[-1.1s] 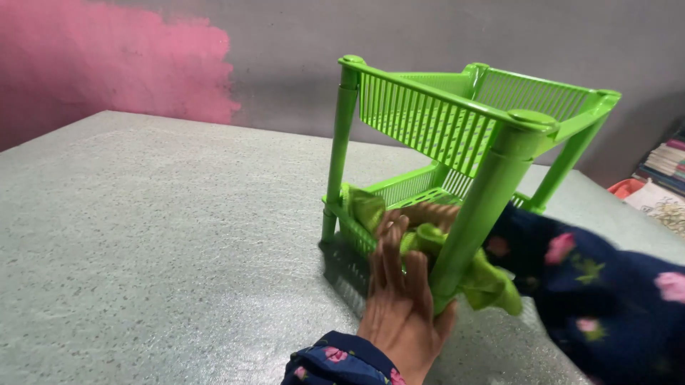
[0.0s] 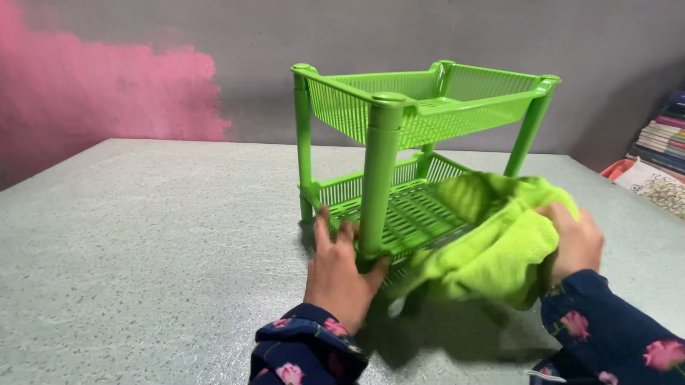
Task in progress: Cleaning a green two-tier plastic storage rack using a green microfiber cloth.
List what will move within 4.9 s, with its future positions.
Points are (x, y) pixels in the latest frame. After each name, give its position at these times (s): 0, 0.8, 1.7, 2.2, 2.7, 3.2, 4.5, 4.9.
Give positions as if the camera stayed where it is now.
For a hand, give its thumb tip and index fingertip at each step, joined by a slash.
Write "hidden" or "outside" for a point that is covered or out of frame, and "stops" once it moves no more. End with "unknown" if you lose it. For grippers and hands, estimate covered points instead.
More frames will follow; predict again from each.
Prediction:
green two-tier plastic rack: (412, 166) (405, 158) (428, 174) (428, 167) (426, 175) (461, 175) (446, 172) (440, 168)
green microfiber cloth: (495, 241) (439, 329) (445, 342) (453, 345) (503, 345) (528, 296) (505, 328) (486, 317)
left hand: (384, 263)/(358, 230) (412, 259)/(416, 237) (410, 262)/(403, 246) (442, 257)/(437, 249) (351, 234)/(325, 209) (369, 250)/(347, 220) (394, 257)/(379, 224) (432, 263)/(433, 244)
right hand: (543, 209)/(550, 213) (418, 279)/(453, 249) (456, 278)/(464, 259) (448, 279)/(488, 252) (503, 271)/(502, 244) (547, 251)/(563, 233) (507, 258)/(527, 243) (499, 258)/(485, 256)

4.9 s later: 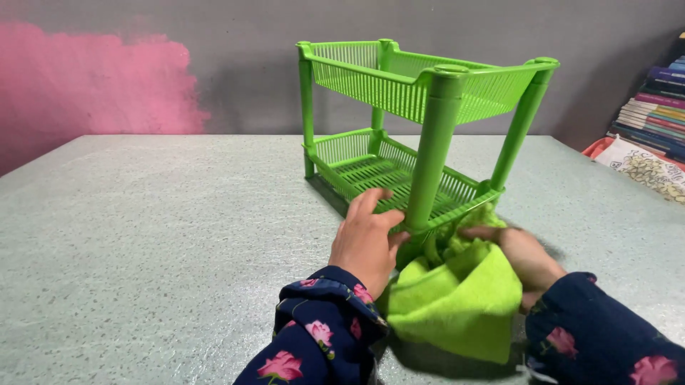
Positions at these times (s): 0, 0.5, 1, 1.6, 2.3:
green two-tier plastic rack: (412, 144) (384, 146) (430, 144) (406, 125) (372, 129)
green microfiber cloth: (458, 289) (447, 323) (487, 271) (422, 267) (460, 165)
left hand: (402, 238)/(403, 219) (419, 233)/(421, 217) (343, 235)/(321, 198) (394, 217)/(371, 193) (356, 89)/(342, 123)
right hand: (471, 232)/(459, 231) (435, 251)/(461, 233) (506, 217)/(526, 215) (431, 208)/(422, 211) (509, 92)/(516, 89)

